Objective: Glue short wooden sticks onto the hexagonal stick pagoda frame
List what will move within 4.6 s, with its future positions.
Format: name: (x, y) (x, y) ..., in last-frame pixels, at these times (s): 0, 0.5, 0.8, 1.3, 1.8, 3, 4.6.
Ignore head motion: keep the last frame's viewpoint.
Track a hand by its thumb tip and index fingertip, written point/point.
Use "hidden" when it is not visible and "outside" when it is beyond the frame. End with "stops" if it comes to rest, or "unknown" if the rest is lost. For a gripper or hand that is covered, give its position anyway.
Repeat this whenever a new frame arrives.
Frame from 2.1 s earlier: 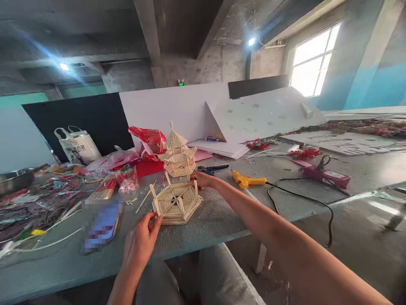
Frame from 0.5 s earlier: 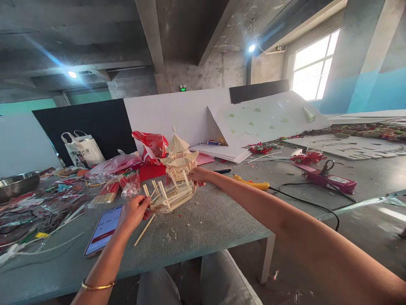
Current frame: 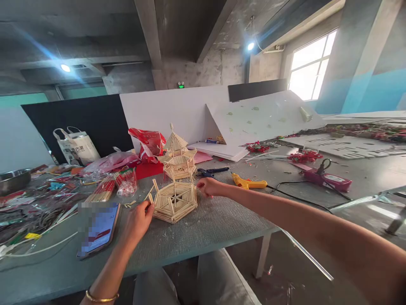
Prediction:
short wooden stick: hidden hidden hidden hidden hidden (168, 229) (172, 244)
left hand: (155, 205)/(154, 210) (130, 223)/(131, 222) (137, 230)/(138, 233) (126, 219)/(126, 223) (138, 200)/(136, 196) (168, 225)/(166, 230) (168, 246)/(169, 241)

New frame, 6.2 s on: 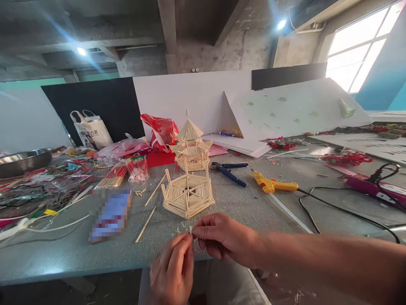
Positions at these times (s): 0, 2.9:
yellow hot glue gun: (269, 184) (247, 224)
left hand: (187, 245)/(191, 237) (185, 232)/(182, 233)
right hand: (193, 231)/(197, 240) (246, 235)/(243, 225)

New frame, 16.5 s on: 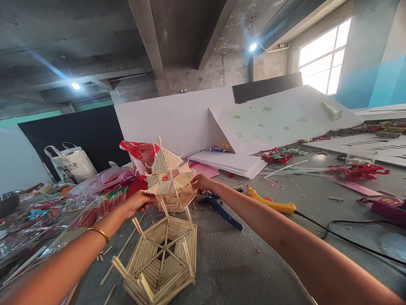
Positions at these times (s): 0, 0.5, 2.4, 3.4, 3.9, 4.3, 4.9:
two-tier roofed stick pagoda: (171, 180) (166, 177) (160, 172) (162, 174) stops

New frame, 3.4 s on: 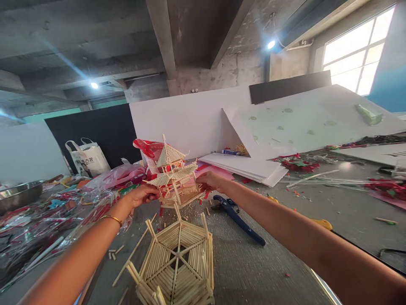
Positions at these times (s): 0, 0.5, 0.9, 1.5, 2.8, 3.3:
right hand: (194, 181)/(194, 184) (194, 182)/(195, 185) (195, 181)/(195, 184) (195, 183)/(196, 186) (197, 190)/(197, 191) (202, 187)/(203, 188)

